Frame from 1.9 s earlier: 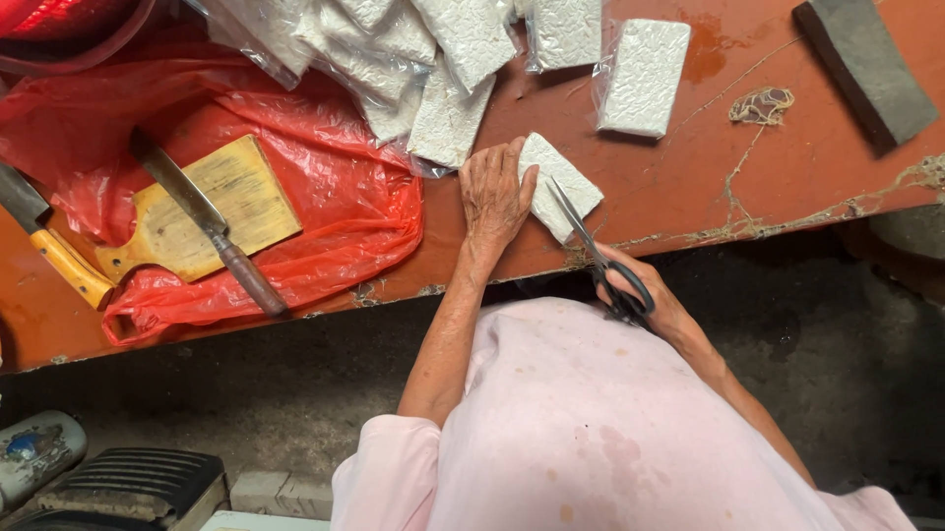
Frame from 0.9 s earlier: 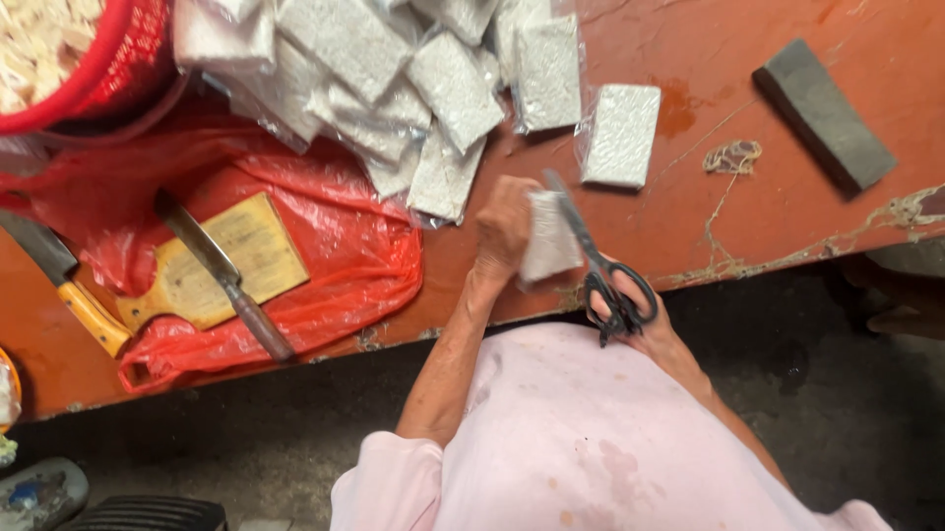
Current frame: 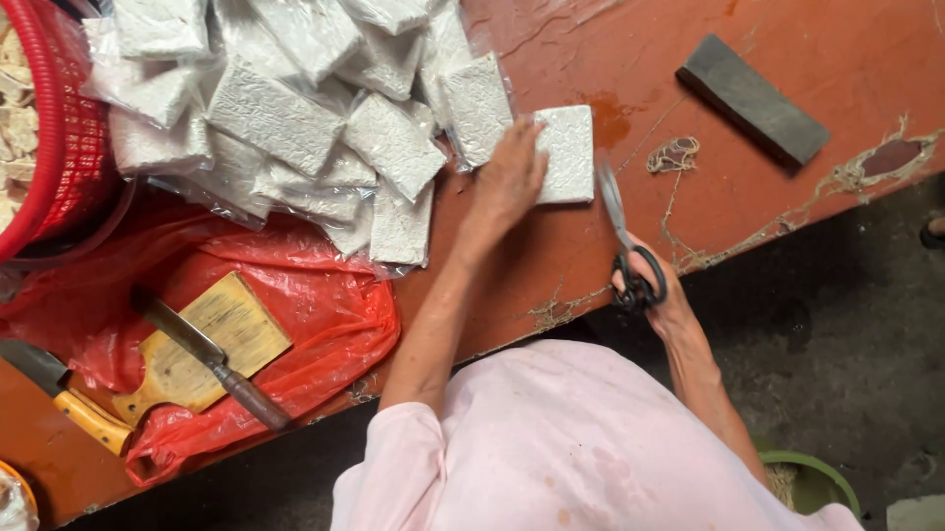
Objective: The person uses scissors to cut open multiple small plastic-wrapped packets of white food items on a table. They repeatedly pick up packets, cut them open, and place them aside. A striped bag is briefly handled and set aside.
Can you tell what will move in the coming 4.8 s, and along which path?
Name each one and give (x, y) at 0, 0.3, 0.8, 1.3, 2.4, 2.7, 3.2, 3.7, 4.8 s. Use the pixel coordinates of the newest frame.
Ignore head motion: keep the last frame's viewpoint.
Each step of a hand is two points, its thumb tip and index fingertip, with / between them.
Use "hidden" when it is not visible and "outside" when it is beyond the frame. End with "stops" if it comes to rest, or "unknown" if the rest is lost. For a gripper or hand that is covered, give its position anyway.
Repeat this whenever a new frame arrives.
black-handled scissors: (628, 251) (603, 281) (596, 331) (605, 332) (552, 259) (572, 273) (590, 319) (543, 258) (538, 236)
white plastic-wrapped packet: (563, 153) (539, 191) (525, 241) (526, 237) (534, 240) (529, 253) (542, 252) (547, 246) (318, 88)
left hand: (539, 153)/(536, 119) (529, 222)/(526, 185) (513, 268)/(493, 235) (516, 265)/(497, 234) (521, 271)/(507, 240) (511, 274)/(491, 239) (516, 256)/(502, 218) (527, 251)/(505, 221) (235, 98)/(244, 83)
right hand: (633, 254)/(615, 231) (604, 290)/(592, 264) (612, 347)/(580, 318) (608, 345)/(593, 321) (547, 268)/(539, 245) (573, 293)/(556, 262) (596, 327)/(580, 298) (556, 262)/(536, 258) (552, 263)/(547, 221)

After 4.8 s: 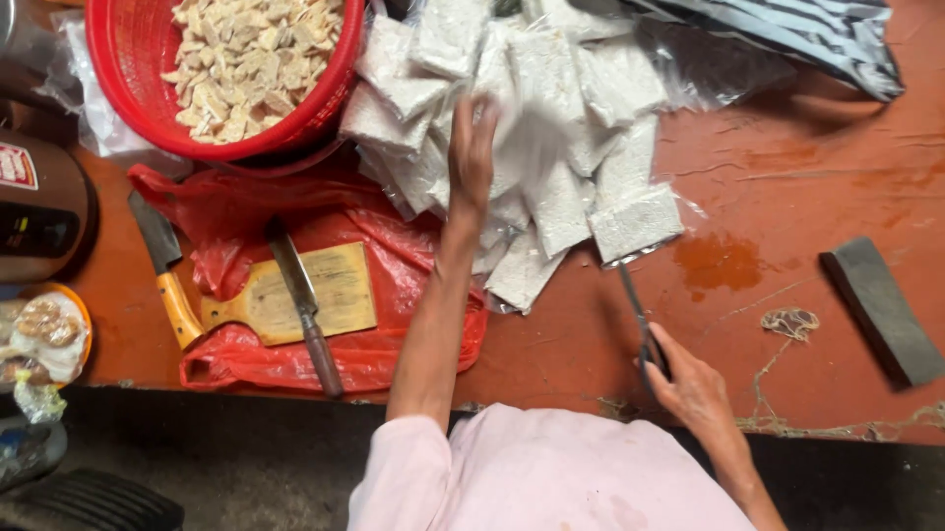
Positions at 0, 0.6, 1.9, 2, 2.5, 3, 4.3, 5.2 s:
black-handled scissors: (645, 336) (823, 325) stops
white plastic-wrapped packet: (532, 140) (582, 59) (582, 59) (582, 59) (582, 59) (582, 59) hidden hidden
black-and-white striped bag: (790, 32) (790, 32) outside outside (577, 228) (379, 376) (538, 338) (563, 330)
left hand: (487, 127)/(488, 115) (392, 142)/(370, 151) (474, 151)/(459, 142) (472, 149)/(458, 142) (492, 266)/(500, 232) (359, 421)/(374, 357) (539, 388)/(548, 347) (501, 443)/(500, 391)
right hand: (650, 366)/(661, 327) (657, 310)/(666, 281) (814, 26)/(827, 5) (818, 14)/(821, 16) (548, 406)/(552, 397) (646, 365)/(655, 335) (613, 336)/(616, 318) (660, 417)/(653, 395)

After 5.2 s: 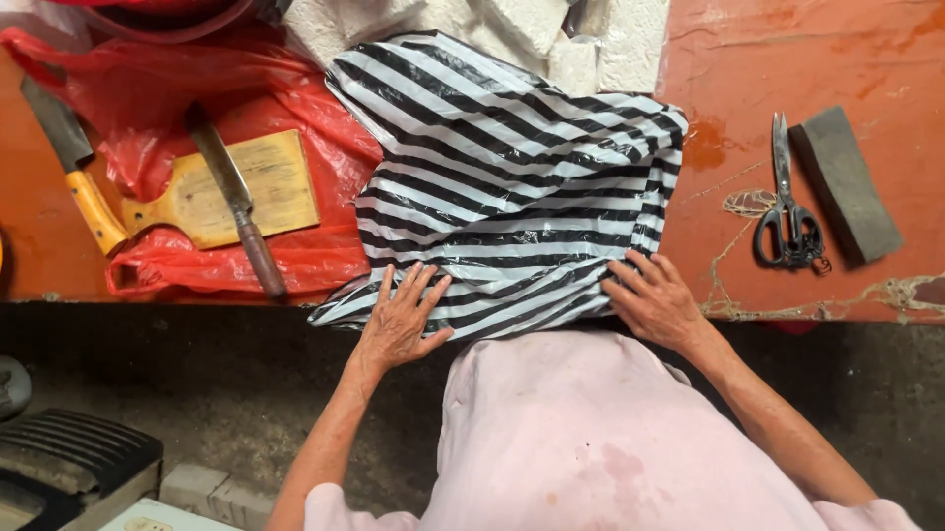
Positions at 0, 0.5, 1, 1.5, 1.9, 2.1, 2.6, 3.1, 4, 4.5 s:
black-and-white striped bag: (509, 199) (543, 196) (535, 190) (519, 194) (518, 185) (515, 186) (535, 169) (461, 184) (668, 266) (484, 392)
left hand: (451, 333)/(448, 278) (415, 283)/(422, 266) (356, 245)/(378, 209) (450, 246)/(452, 238) (454, 224)/(450, 207) (485, 251)/(492, 203) (491, 172)/(486, 172) (524, 244)/(521, 230) (532, 408)/(535, 356) (393, 480)/(377, 438)
right hand: (614, 302)/(608, 280) (683, 220)/(679, 207) (629, 256)/(607, 229) (639, 214)/(634, 190) (619, 232)/(594, 210) (625, 217)/(607, 202) (598, 216)/(585, 173) (569, 241)/(543, 213) (589, 309)/(561, 324) (582, 319)/(529, 314)

